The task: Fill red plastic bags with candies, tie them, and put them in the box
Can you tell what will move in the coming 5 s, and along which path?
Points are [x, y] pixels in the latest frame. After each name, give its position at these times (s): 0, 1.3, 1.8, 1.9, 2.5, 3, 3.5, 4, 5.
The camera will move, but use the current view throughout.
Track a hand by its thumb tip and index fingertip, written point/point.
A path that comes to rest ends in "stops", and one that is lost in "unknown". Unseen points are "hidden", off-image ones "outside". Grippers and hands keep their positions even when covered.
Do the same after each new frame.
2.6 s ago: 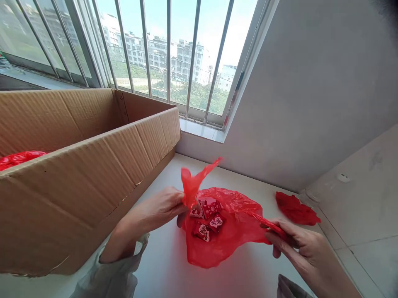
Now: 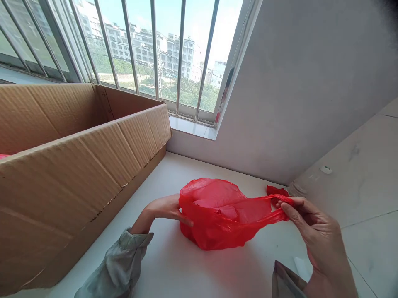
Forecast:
red plastic bag of candies: [215, 214] [208, 250] [215, 260] [212, 260] [206, 247] [209, 236] [216, 240] [208, 231] [207, 223]
right hand: [282, 206]/[280, 201] [217, 246]/[217, 251] [235, 222]/[216, 210] [227, 229]/[215, 215] [247, 199]/[247, 212] [228, 274]/[223, 273] [226, 209]/[211, 201] [220, 211]/[212, 209] [237, 207]/[236, 210]

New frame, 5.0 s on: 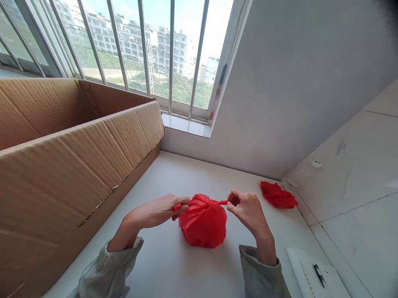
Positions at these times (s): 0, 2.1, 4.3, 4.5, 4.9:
red plastic bag of candies: [278, 196] hidden [257, 196] [236, 225] [214, 221]

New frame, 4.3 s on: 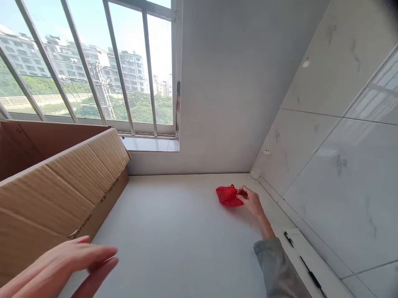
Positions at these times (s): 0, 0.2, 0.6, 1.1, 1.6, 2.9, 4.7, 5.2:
red plastic bag of candies: [229, 196] [210, 228] [190, 231] [189, 240] [189, 231] [187, 228] [185, 238] [184, 232]
right hand: [237, 195]/[238, 196] [225, 210]/[226, 215] [200, 230]/[197, 227] [198, 231]/[192, 230] [217, 219]/[211, 212] [209, 227]/[199, 235] [197, 249]/[188, 226] [199, 235]/[190, 226]

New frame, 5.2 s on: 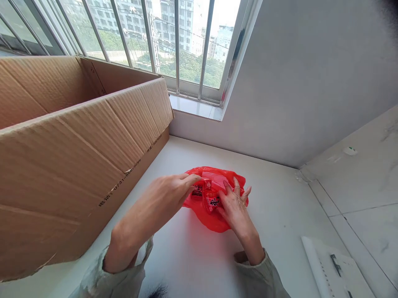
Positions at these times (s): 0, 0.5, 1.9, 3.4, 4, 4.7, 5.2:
red plastic bag of candies: [213, 199] [209, 202] [214, 200] [215, 200] [217, 200] [217, 205] [209, 211]
left hand: [191, 187]/[197, 192] [190, 193]/[199, 167] [189, 174]/[196, 179] [193, 181]/[198, 189] [191, 179]/[191, 189] [196, 205]/[208, 187] [176, 196]/[179, 200]
right hand: [224, 205]/[216, 194] [201, 201]/[200, 192] [204, 198]/[195, 191] [205, 187]/[205, 188] unknown

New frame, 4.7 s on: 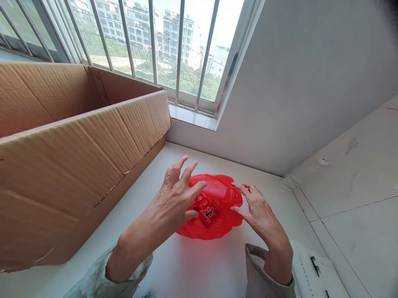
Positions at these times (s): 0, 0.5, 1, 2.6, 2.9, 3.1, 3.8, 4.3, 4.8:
red plastic bag of candies: [209, 207] [202, 212] [203, 196] [207, 200] [205, 200] [204, 202] [200, 220] [201, 215] [201, 221]
left hand: [190, 206]/[202, 190] [172, 198]/[174, 202] [160, 163]/[153, 166] [193, 175]/[201, 193] [192, 166]/[186, 178] [202, 174]/[194, 173] [211, 184]/[208, 210] [215, 213]/[213, 207] [201, 188]/[203, 197]
right hand: [236, 206]/[232, 185] [249, 191]/[246, 193] [262, 159]/[263, 160] unknown

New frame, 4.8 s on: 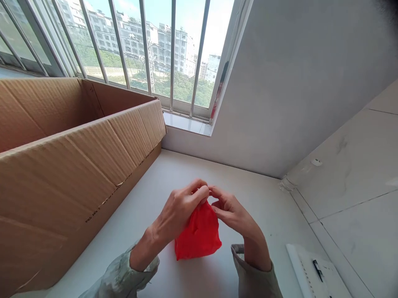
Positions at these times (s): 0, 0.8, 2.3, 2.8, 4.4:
red plastic bag of candies: [198, 232] [200, 216] [205, 208] [205, 207] [206, 215]
left hand: [198, 197]/[199, 206] [179, 195]/[172, 206] [174, 206]/[161, 214] [176, 208]/[168, 214] unknown
right hand: [206, 204]/[196, 192] [233, 193]/[230, 199] [230, 201]/[229, 208] [231, 199]/[231, 207] [236, 201]/[235, 208]

